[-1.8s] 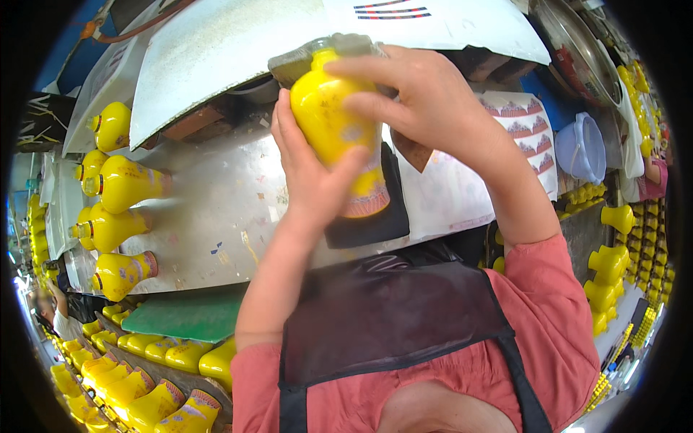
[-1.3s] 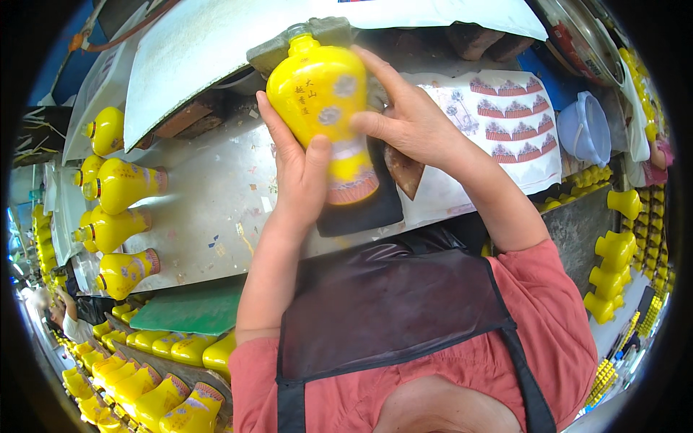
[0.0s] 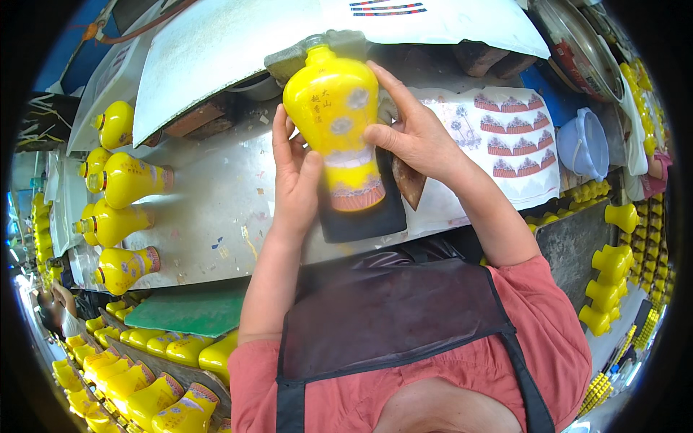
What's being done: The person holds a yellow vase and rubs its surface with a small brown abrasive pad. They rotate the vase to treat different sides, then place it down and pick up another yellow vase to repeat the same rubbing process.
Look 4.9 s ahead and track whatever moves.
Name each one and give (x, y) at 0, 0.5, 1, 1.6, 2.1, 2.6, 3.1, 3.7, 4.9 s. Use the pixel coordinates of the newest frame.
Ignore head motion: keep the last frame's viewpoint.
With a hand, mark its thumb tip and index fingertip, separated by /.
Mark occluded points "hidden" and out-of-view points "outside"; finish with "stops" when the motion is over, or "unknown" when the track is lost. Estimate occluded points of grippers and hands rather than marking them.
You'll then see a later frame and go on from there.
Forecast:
yellow vase with flower decals: (337, 126) (338, 126) (341, 124) (351, 121) (353, 121) (352, 122) (347, 123) (337, 124) (334, 126)
small brown pointed pad: (409, 182) (411, 181) (423, 176) (429, 147) (428, 131) (428, 135) (425, 166) (412, 193) (401, 204)
left hand: (319, 153)/(281, 105) (313, 148)/(279, 106) (296, 143)/(288, 105) (259, 108)/(299, 82) (244, 101)/(300, 78) (245, 109)/(300, 82) (294, 103)/(307, 79) (316, 133)/(273, 94) (317, 137)/(271, 104)
right hand: (364, 135)/(371, 70) (367, 135)/(372, 68) (384, 113)/(383, 74) (406, 71)/(375, 87) (393, 58)/(364, 88) (403, 55)/(369, 101) (385, 97)/(381, 66) (365, 132)/(376, 71) (353, 151)/(380, 73)

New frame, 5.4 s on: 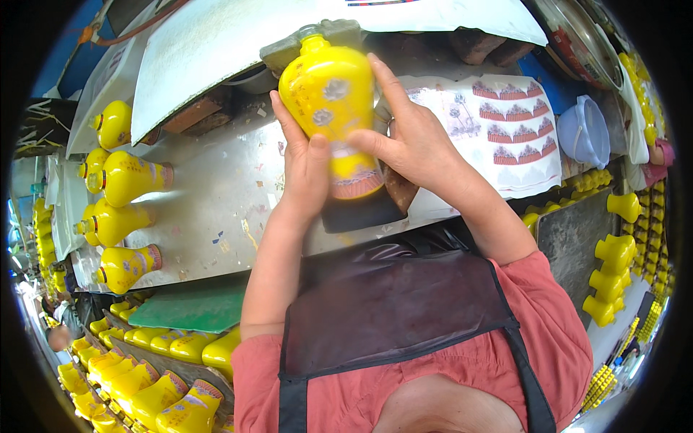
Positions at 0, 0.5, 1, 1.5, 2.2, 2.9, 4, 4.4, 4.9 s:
small brown pointed pad: (401, 189) (401, 189) (409, 175) (403, 146) (403, 137) (374, 51) (395, 142) (392, 170) (400, 151)
left hand: (322, 129)/(270, 95) (322, 129)/(271, 94) (338, 130)/(269, 85) (349, 133)/(284, 79) (351, 132)/(299, 76) (352, 133)/(287, 76) (337, 132)/(300, 74) (340, 130)/(291, 75) (350, 134)/(270, 82)
right hand: (353, 138)/(374, 56) (356, 141)/(376, 63) (364, 128)/(377, 61) (362, 89)/(337, 55) (347, 100)/(319, 69) (341, 14)/(334, 16) (401, 144)/(389, 131) (353, 123)/(369, 65) (381, 94)/(372, 70)

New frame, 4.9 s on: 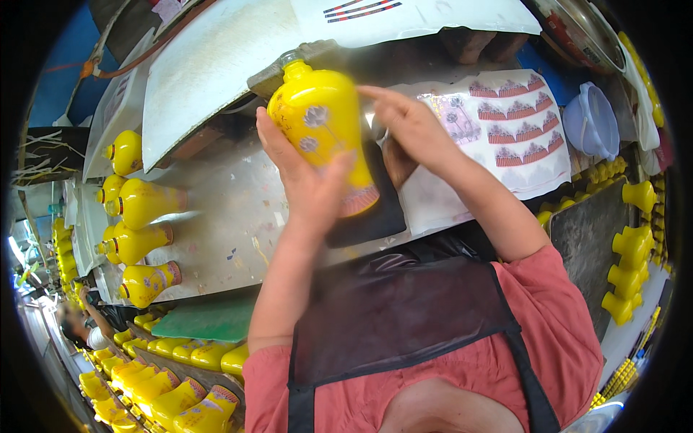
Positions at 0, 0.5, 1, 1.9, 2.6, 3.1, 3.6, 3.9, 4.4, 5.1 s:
small brown pointed pad: (397, 162) (362, 101) (345, 206) hidden (375, 125) (330, 70) (317, 55) (397, 147) (388, 161) (395, 155)
left hand: (343, 152)/(260, 110) (240, 134)/(287, 97) (241, 137)/(285, 99) (220, 157)/(282, 105) (267, 145)/(279, 102) (341, 138)/(268, 99) (282, 106)/(290, 86) (307, 89)/(292, 77) (276, 97)/(291, 86) (290, 93)/(298, 89)
right hand: (373, 108)/(364, 83) (364, 111)/(365, 84) (368, 204)/(363, 207) (351, 231)/(326, 230) (378, 132)/(375, 103) (329, 68)/(317, 50) (314, 37)/(307, 28) (341, 83)/(332, 53) (334, 126)/(321, 63) (341, 120)/(339, 63)

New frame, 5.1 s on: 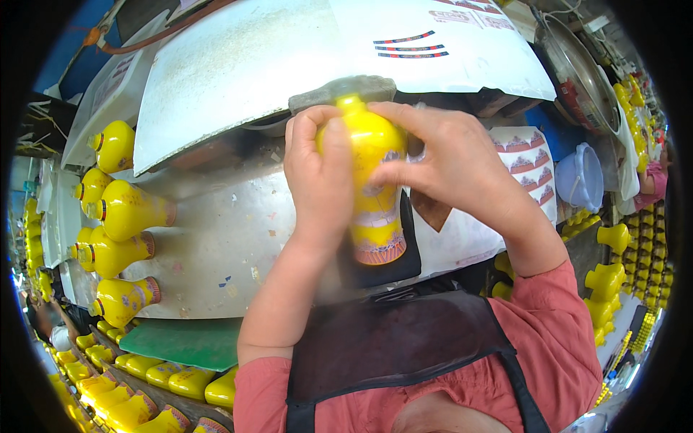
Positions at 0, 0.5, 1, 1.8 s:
yellow vase with flower decals: (368, 176) (381, 187) (378, 211) (379, 240)
small brown pointed pad: (431, 208) (452, 190) (472, 227) (450, 255)
left hand: (334, 124)/(337, 119) (379, 166)/(360, 128) (319, 190)/(337, 142) (310, 219)/(330, 195)
right hand: (384, 164)/(388, 104) (373, 148)/(376, 139) (413, 165)/(382, 132) (426, 196)/(385, 149)

